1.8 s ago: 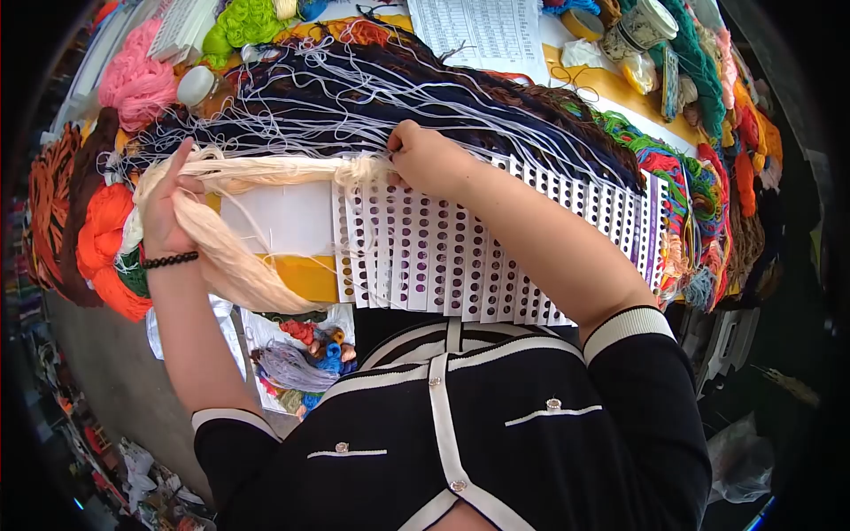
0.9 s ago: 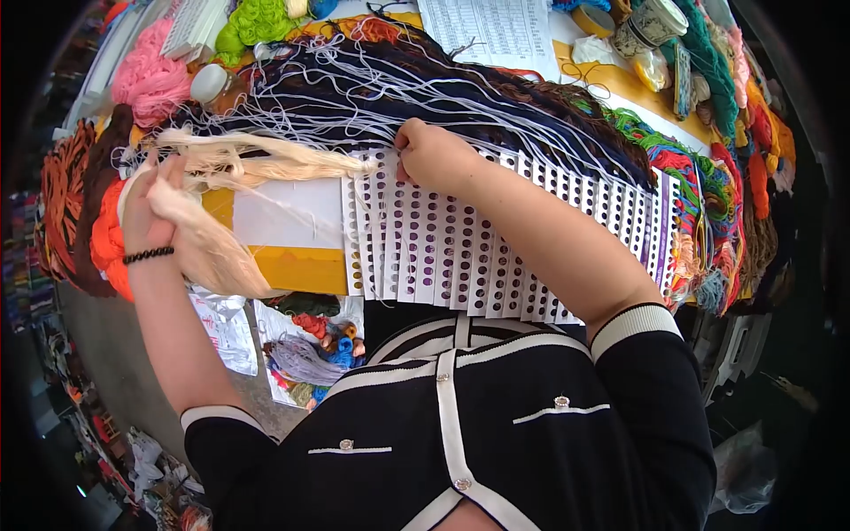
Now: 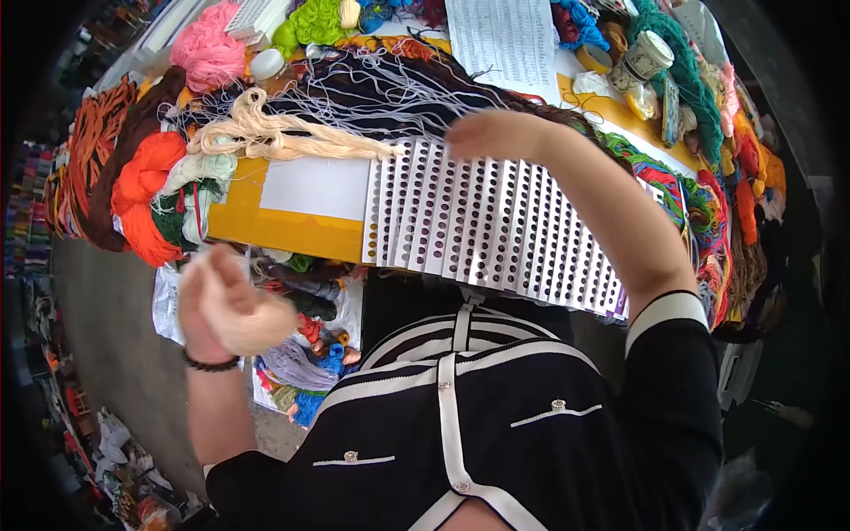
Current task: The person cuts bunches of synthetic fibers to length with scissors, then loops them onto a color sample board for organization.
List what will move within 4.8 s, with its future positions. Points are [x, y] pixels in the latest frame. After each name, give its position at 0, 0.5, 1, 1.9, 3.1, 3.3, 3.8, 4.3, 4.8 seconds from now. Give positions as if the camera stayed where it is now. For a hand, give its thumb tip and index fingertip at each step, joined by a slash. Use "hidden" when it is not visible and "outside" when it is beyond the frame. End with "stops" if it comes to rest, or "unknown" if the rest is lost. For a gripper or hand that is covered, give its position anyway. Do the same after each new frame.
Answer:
large cream thread skein: [252, 319] [333, 265] [326, 269] [324, 264] [326, 267] [322, 264] [330, 266] stops
left hand: [198, 272]/[223, 244] [374, 270]/[380, 233] [367, 265]/[372, 232] [359, 257]/[367, 231] [352, 244]/[366, 235] [352, 256]/[364, 230] [370, 259]/[375, 233] [369, 265]/[377, 228] [371, 264]/[381, 230]
right hand: [458, 136]/[459, 118] [377, 259]/[373, 263] [383, 256]/[375, 260] [399, 223]/[386, 231] [387, 246]/[379, 247] [401, 222]/[390, 229] [381, 257]/[373, 256] [385, 248]/[376, 254] [388, 261]/[384, 267]

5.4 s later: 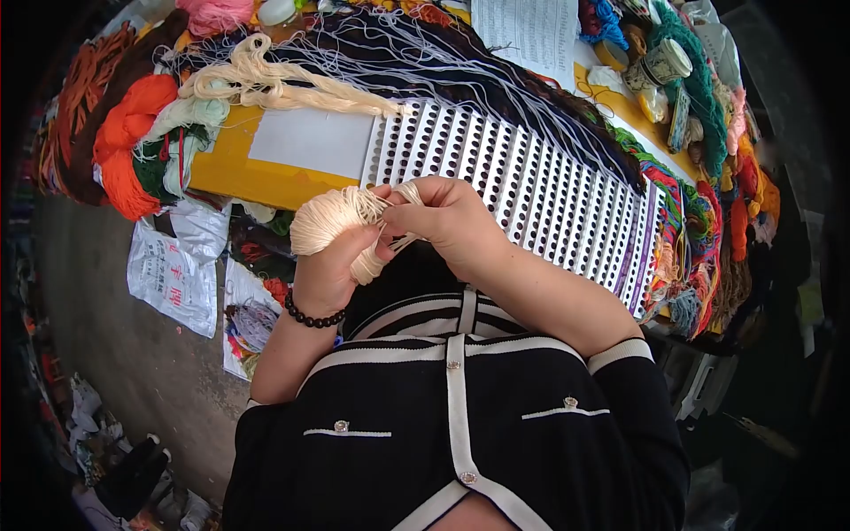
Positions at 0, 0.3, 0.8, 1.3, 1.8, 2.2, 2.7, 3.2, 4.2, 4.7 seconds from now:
large cream thread skein: [329, 222] [320, 225] [331, 225] [324, 225] [257, 253] [240, 264] [238, 245] [336, 226] [369, 121] [360, 119]
small cream thread bunch: hidden hidden hidden hidden [504, 156] [543, 158] [478, 168] [463, 166] [569, 168] [563, 171]
left hand: [371, 225]/[382, 193] [354, 207]/[365, 189] [375, 230]/[381, 187] [370, 219]/[377, 196] [154, 250]/[154, 242] [140, 275]/[142, 270] [299, 218]/[327, 198] [397, 222]/[397, 215] [430, 110]/[429, 104] [409, 110]/[404, 99]
right hand: [391, 214]/[388, 219] [395, 207]/[390, 212] [381, 214]/[373, 215] [389, 215]/[390, 224] [605, 134]/[589, 121] [724, 129]/[719, 128] [421, 243]/[409, 225] [565, 174]/[537, 162] [444, 113]/[443, 127] [444, 116]/[445, 120]

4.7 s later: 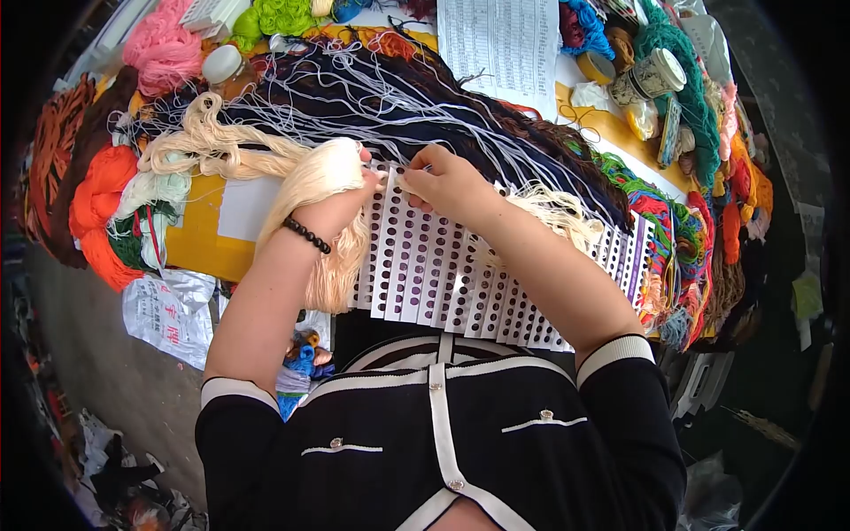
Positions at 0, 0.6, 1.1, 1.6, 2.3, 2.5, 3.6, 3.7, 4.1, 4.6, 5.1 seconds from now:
large cream thread skein: [321, 192] [336, 194] [260, 239] [221, 240] [285, 324] [284, 330] [297, 325] [293, 325] [294, 327] [286, 322] [297, 328]
small cream thread bunch: [545, 215] [439, 199] [332, 170] [267, 156] stops
left hand: [373, 176]/[366, 161] [396, 173]/[404, 154] [233, 133]/[245, 115] [201, 175]/[215, 159] [332, 327]/[339, 280] [328, 325]/[337, 289] [347, 329]/[353, 278] [340, 326]/[349, 278] [340, 323]/[348, 284] [321, 321]/[331, 279] [341, 325]/[353, 280]
right hand: [411, 179]/[413, 179] [424, 168]/[416, 166] [412, 182]/[412, 177] [412, 192]/[413, 184] [347, 322]/[337, 320] [356, 324]/[342, 318] [354, 323]/[345, 320] [355, 324]/[345, 319] [353, 322]/[343, 314] [371, 294]/[354, 293] [354, 333]/[340, 321]

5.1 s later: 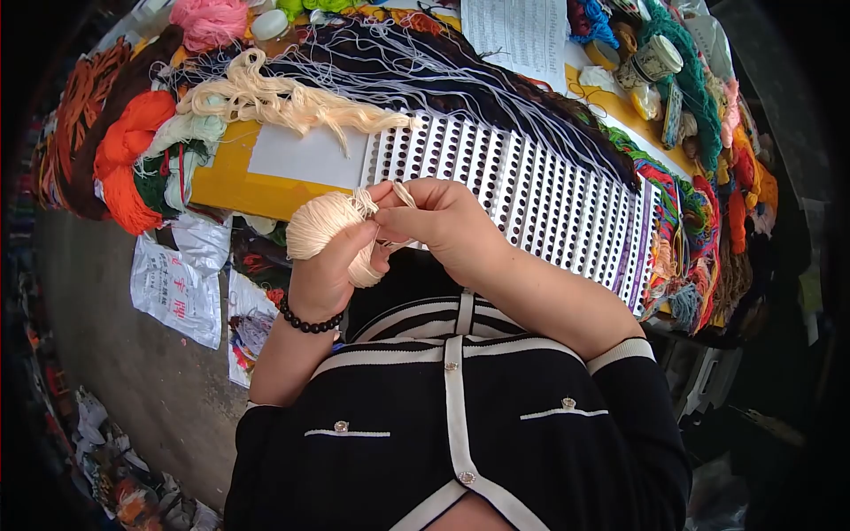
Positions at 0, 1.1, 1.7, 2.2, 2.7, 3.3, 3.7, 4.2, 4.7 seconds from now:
large cream thread skein: [325, 228] [332, 226] [325, 228] [311, 225] [329, 228] [321, 231] [321, 232] [272, 260] [234, 278]
small cream thread bunch: hidden hidden hidden hidden hidden hidden hidden [460, 168] [572, 181]
left hand: [371, 224]/[384, 188] [382, 231]/[392, 189] [371, 217]/[381, 202] [345, 217]/[366, 189] [380, 231]/[387, 185] [369, 220]/[379, 198] [370, 219]/[378, 204] [177, 241]/[183, 235] [136, 288]/[137, 282]
right hand: [385, 219]/[371, 213] [382, 221]/[376, 224] [390, 218]/[380, 217] [420, 180]/[399, 182] [388, 213]/[380, 217] [390, 219]/[378, 215] [394, 216]/[384, 216] [524, 161]/[507, 155] [737, 151]/[733, 151]

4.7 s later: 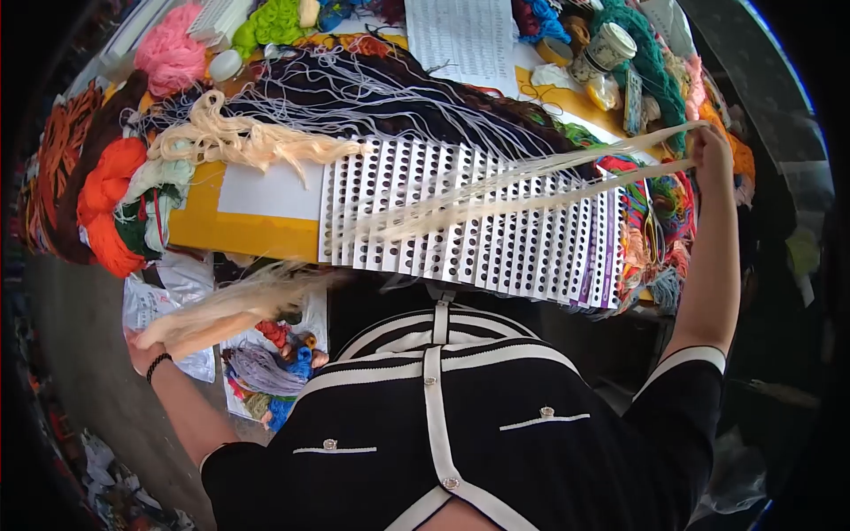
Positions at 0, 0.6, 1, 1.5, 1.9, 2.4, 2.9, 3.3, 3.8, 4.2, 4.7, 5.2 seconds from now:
large cream thread skein: [219, 312] [308, 247] [297, 255] [316, 176] [337, 162] [322, 169] [329, 157] [315, 182] [262, 202] [250, 202] [199, 197] [254, 247]
small cream thread bunch: [531, 183] [455, 182] [431, 205] [537, 178] [534, 179] [529, 181] [426, 169] [390, 166] [331, 148] [310, 151] [256, 134] [273, 140]
left hand: [127, 329]/[128, 323] [336, 240]/[365, 240] [344, 249]/[351, 250] [349, 141]/[359, 143] [388, 143]/[386, 137] [365, 155]/[362, 139] [385, 139]/[388, 118] [339, 125]/[349, 124] [263, 105]/[276, 94] [252, 123]/[260, 113] [163, 86]/[173, 81] [278, 244]/[285, 220]
right hand: [699, 127]/[695, 127] [383, 256]/[373, 244] [484, 190]/[478, 197] [411, 150]/[415, 154] [403, 145]/[404, 161] [397, 146]/[403, 153] [409, 135]/[401, 143] [407, 144]/[406, 147] [410, 148]/[403, 154] [415, 154]/[407, 153] [407, 166]/[407, 151] [366, 201]/[365, 189]

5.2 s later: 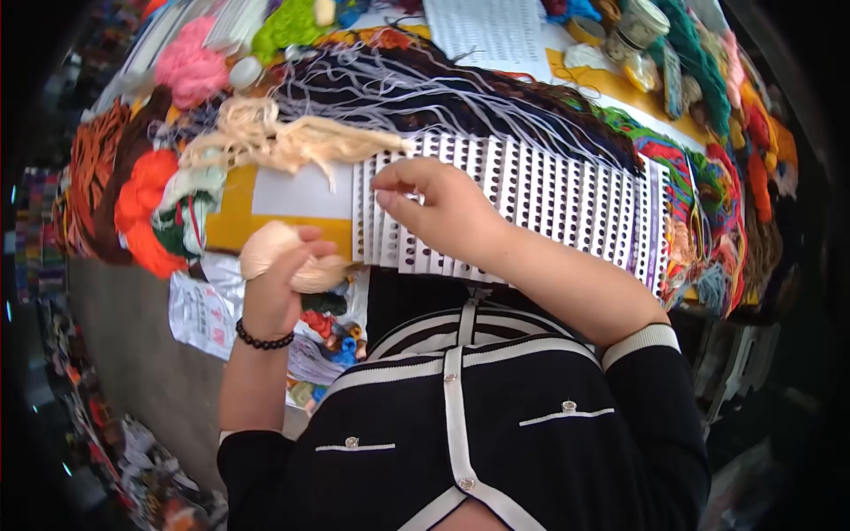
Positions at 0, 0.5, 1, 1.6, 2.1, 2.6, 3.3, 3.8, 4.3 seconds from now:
large cream thread skein: [279, 252] [323, 276] [314, 273] [309, 264] [330, 264] [336, 264] [335, 264] [323, 266] [334, 268]
left hand: [302, 248]/[309, 224] [366, 280]/[374, 231] [355, 259]/[359, 238] [336, 250]/[347, 229] [371, 261]/[377, 225] [377, 262]/[383, 228] [374, 268]/[380, 224] [360, 269]/[366, 224] [373, 268]/[379, 228]
right hand: [386, 203]/[386, 189] [373, 266]/[364, 271] [379, 261]/[370, 261] [402, 210]/[392, 216] [379, 248]/[373, 250] [384, 253]/[380, 255] [381, 252]/[381, 260] [382, 251]/[381, 260] [381, 260]/[381, 265]

